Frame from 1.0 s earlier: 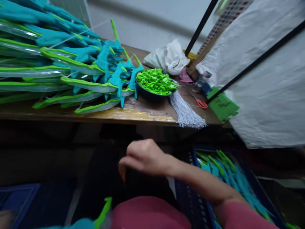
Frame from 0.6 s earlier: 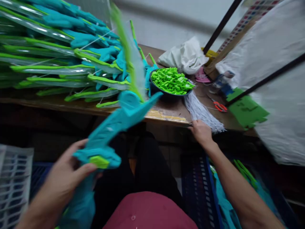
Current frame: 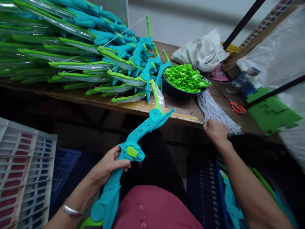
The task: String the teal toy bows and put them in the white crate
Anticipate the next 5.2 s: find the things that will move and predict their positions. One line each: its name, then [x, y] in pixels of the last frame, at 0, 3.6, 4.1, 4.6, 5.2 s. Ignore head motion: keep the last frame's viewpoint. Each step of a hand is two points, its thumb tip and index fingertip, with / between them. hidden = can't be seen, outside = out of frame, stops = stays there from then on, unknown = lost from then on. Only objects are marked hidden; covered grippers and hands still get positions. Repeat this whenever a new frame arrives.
teal and green toy bow: [131, 151] [131, 181] [138, 174] [148, 163] [135, 189]
white bow string: hidden [169, 128] [173, 135] [180, 150] [133, 204]
left hand: [132, 161]/[131, 152] [124, 189]/[130, 176] [54, 173]/[43, 170] [59, 174]/[83, 168] outside/[68, 218]
right hand: [207, 123]/[208, 125] [175, 128]/[172, 129] unknown

